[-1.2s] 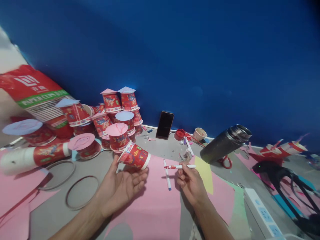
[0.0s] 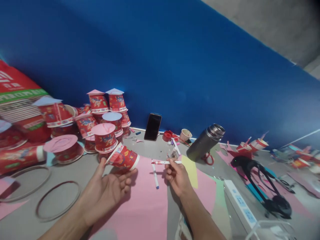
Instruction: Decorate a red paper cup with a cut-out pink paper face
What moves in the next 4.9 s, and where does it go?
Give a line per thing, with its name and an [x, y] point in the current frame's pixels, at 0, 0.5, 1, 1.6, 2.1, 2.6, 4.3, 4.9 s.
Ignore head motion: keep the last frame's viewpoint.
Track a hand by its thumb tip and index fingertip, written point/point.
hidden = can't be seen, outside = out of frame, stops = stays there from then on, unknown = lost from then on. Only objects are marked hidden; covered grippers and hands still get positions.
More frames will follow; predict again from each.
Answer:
red paper cup: [123, 157] [126, 157] [134, 164] [137, 166] [138, 168] hidden hidden [135, 169]
white marker with red cap: [166, 162] [169, 161] [161, 155] [181, 148] [181, 146] [180, 148] hidden hidden
left hand: [112, 159]/[130, 164] [119, 160]/[132, 162] [132, 174]/[128, 158] [134, 178]/[130, 160] [136, 174]/[130, 161] unknown
right hand: [169, 158]/[169, 160] [171, 157]/[169, 158] [162, 163]/[164, 160] [183, 152]/[181, 148] [184, 152]/[182, 150] [182, 151]/[179, 149] [180, 155]/[178, 150] [182, 156]/[178, 150]

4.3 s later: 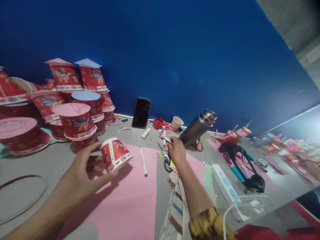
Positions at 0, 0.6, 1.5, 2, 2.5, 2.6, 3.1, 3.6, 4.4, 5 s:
red paper cup: hidden [118, 159] [118, 166] [119, 165] [91, 122] [64, 96] [121, 159] [121, 159] [125, 154] [126, 153]
right hand: [170, 144]/[168, 139] [172, 144]/[168, 139] [171, 142]/[169, 138] [168, 144]/[165, 143] [168, 144]/[165, 143] [167, 144]/[164, 143] [167, 144]/[164, 145] [166, 145]/[162, 145] [147, 165]/[145, 154] [148, 163]/[147, 155]

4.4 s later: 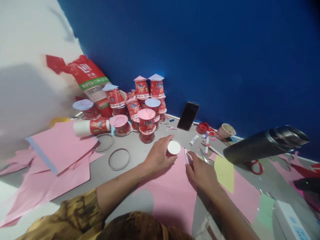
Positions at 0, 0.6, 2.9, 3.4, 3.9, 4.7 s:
white marker with blue tip: [187, 157] [189, 157] [188, 157] [189, 156] [189, 157] [223, 168]
left hand: [175, 155]/[175, 137] [175, 158]/[174, 137] [66, 149]/[64, 155] unknown
right hand: [189, 164]/[188, 154] [190, 163]/[189, 155] [190, 164]/[189, 158] [189, 163]/[189, 157] [190, 163]/[189, 157] [219, 178]/[215, 174]

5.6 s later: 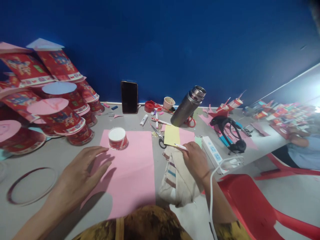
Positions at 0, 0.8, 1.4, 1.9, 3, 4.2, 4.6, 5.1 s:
red paper cup: [118, 138] [118, 140] [49, 148] stops
white marker with blue tip: [181, 147] [186, 151] [143, 149] [140, 151] [139, 157] [152, 141] [154, 137] [155, 135]
small pink paper sheet: [186, 137] [170, 147] [119, 164] [126, 165] [125, 163] [126, 160] stops
thin gray ring: [33, 186] [33, 186] [33, 186] [33, 186] hidden [125, 158] [126, 158] [128, 155]
left hand: [109, 161]/[109, 152] [122, 143]/[116, 131] [86, 182]/[79, 161] [105, 172]/[117, 164] unknown
right hand: [186, 150]/[182, 149] [184, 153]/[182, 155] [138, 154]/[134, 153] [136, 154]/[138, 150] [139, 160]/[139, 156] [146, 144]/[146, 146] [149, 140]/[149, 143] [152, 137]/[151, 140]

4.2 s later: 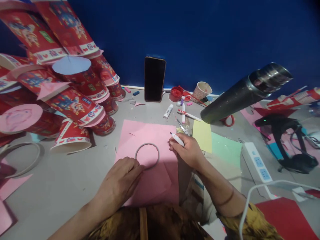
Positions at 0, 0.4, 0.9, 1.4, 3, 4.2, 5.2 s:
white marker with blue tip: [178, 139] [180, 135] [182, 132] [214, 126] [177, 142] [172, 133] [176, 136]
small pink paper sheet: [148, 161] [148, 161] [148, 161] [148, 161] [98, 176] [149, 152] [136, 145]
yellow paper sheet: [202, 135] [202, 135] [202, 135] [201, 135] [157, 160] [145, 134] [152, 166]
thin gray ring: [147, 156] [148, 157] [149, 153] [149, 153] [106, 152] [149, 149] [127, 132]
left hand: [141, 170]/[146, 170] [141, 172]/[147, 170] [144, 189]/[147, 165] [142, 172]/[145, 162] [89, 179]/[93, 167] [122, 168]/[142, 156] [117, 153]/[127, 142]
right hand: [170, 142]/[170, 144] [175, 138]/[174, 141] [178, 135]/[177, 138] [209, 129]/[215, 130] [166, 157]/[170, 153] [170, 141]/[162, 128] [173, 140]/[165, 135]

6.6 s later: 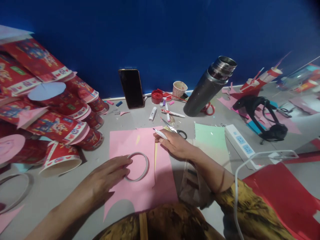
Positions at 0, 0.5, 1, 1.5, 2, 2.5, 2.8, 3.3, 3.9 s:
thin gray ring: [137, 167] [135, 172] [136, 171] [141, 159] [145, 153] [145, 152] [145, 152] [145, 153] hidden
left hand: [113, 185]/[130, 172] [114, 183]/[132, 171] [117, 187]/[129, 182] [133, 167]/[139, 153] [141, 164]/[144, 162] [141, 164]/[147, 163] [141, 165]/[147, 163] [139, 164]/[142, 166] unknown
right hand: [158, 140]/[153, 137] [159, 140]/[155, 141] [163, 135]/[155, 129] [157, 139]/[153, 139] [156, 139]/[153, 137] [157, 138]/[153, 137] [158, 139]/[153, 136] [157, 138]/[153, 137] [160, 141]/[156, 140]

